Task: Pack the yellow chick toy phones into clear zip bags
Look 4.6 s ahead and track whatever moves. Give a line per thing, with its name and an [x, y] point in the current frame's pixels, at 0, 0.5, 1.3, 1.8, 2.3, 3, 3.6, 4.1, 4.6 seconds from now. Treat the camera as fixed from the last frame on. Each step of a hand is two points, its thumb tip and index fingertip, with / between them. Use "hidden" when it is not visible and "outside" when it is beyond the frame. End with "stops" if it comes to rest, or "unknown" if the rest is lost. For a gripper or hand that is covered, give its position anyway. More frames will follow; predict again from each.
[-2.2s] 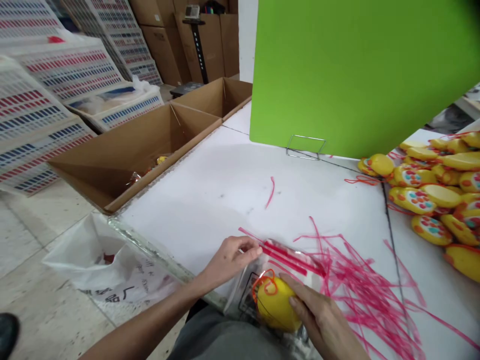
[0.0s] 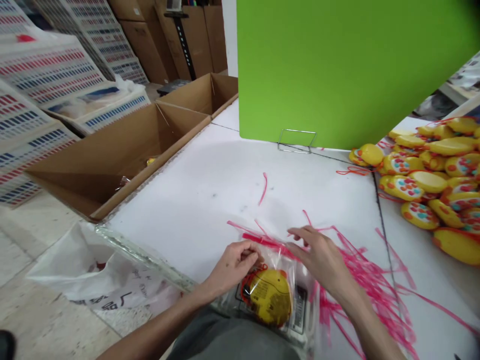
yellow chick toy phone: [269, 295] [265, 292] [264, 288] [264, 285] [251, 287] [123, 157] hidden hidden hidden
clear zip bag: [271, 288] [267, 284] [264, 281] [264, 280] [254, 279] [123, 157] hidden hidden hidden
bunch of pink plastic strips: [367, 295] [367, 295] [367, 295] [367, 295] [367, 295] [367, 295] [426, 302] [470, 326] outside
left hand: [260, 256]/[263, 261] [252, 254]/[253, 261] [250, 253]/[253, 256] [245, 253]/[249, 253] [234, 270]/[225, 267] [207, 204]/[207, 193] [325, 245]/[308, 207] [368, 301]/[347, 243] outside/[369, 273]
right hand: [288, 241]/[285, 232] [314, 234]/[320, 251] [286, 262]/[285, 257] [295, 268]/[295, 273] [301, 253]/[295, 254] [260, 199]/[259, 192] [340, 223]/[334, 210] [370, 269]/[364, 247] [366, 265]/[349, 248]

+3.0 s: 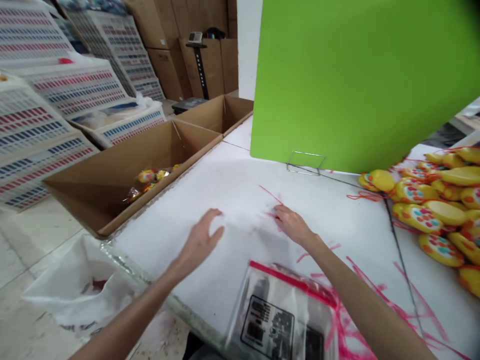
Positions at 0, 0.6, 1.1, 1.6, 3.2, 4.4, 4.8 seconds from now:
bunch of pink plastic strips: [364, 320] [392, 338] [399, 340] outside outside [414, 345] [446, 358]
left hand: [220, 226]/[220, 213] [344, 279]/[323, 234] [400, 357]/[367, 278] outside/[396, 318] [396, 331]/[407, 339] [416, 267]/[401, 272] [359, 258]/[357, 253]
right hand: [272, 221]/[271, 214] [359, 255]/[351, 239] [399, 314]/[388, 286] [393, 308]/[371, 285] [405, 329]/[389, 306] [398, 302]/[384, 287] [433, 315]/[421, 320]

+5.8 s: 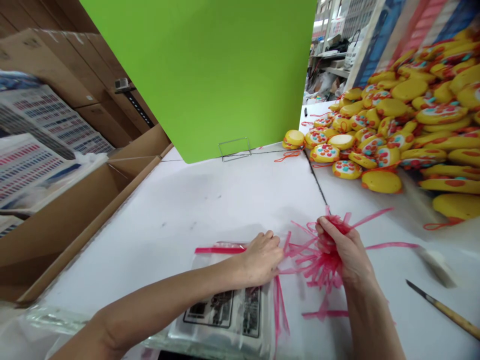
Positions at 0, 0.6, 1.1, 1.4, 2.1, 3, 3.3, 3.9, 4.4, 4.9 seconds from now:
bunch of pink plastic strips: [327, 253] [300, 263] [339, 249] [340, 249] [330, 250] [325, 252] [325, 251] [329, 249] [334, 249] [334, 249]
left hand: [280, 268]/[273, 266] [280, 239]/[280, 245] [280, 301]/[278, 301] [283, 304]/[285, 302] [287, 259]/[287, 265] [280, 252]/[278, 257] [278, 247]/[274, 241] [283, 267]/[287, 267] [284, 265]/[281, 258] [281, 253]/[281, 259]
right hand: [320, 219]/[323, 227] [282, 242]/[280, 247] [331, 217]/[327, 222] [333, 214]/[329, 219] [320, 221]/[320, 230] [312, 223]/[319, 237] [315, 220]/[319, 233] [318, 220]/[320, 229] [324, 219]/[326, 229] [325, 219]/[327, 227]

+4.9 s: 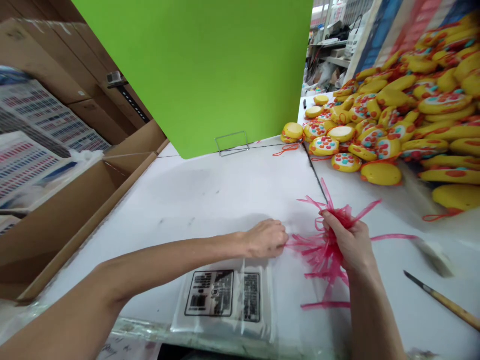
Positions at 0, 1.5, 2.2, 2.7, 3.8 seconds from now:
bunch of pink plastic strips: [332, 242] [376, 276] [345, 289] [377, 302] [389, 295]
left hand: [280, 247]/[279, 253] [320, 274]/[315, 277] [311, 262]/[311, 265] [315, 283]/[313, 283] [345, 235]/[348, 240]
right hand: [323, 212]/[325, 220] [367, 238]/[378, 258] [328, 264]/[327, 246] [368, 269]/[367, 280] [391, 267]/[377, 253]

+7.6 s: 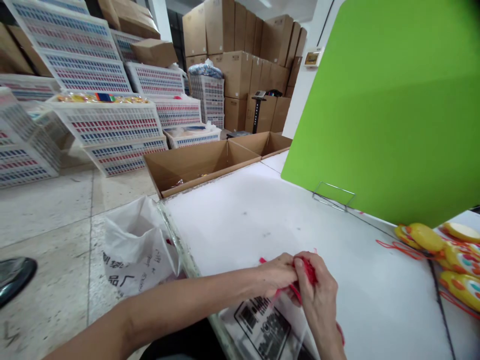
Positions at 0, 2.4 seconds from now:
bunch of pink plastic strips: [302, 276] [142, 261]
white woven sack: [139, 250] [142, 264]
left hand: [312, 281]/[306, 282] [89, 304]/[87, 315]
right hand: [299, 260]/[295, 261] [164, 331]/[171, 302]

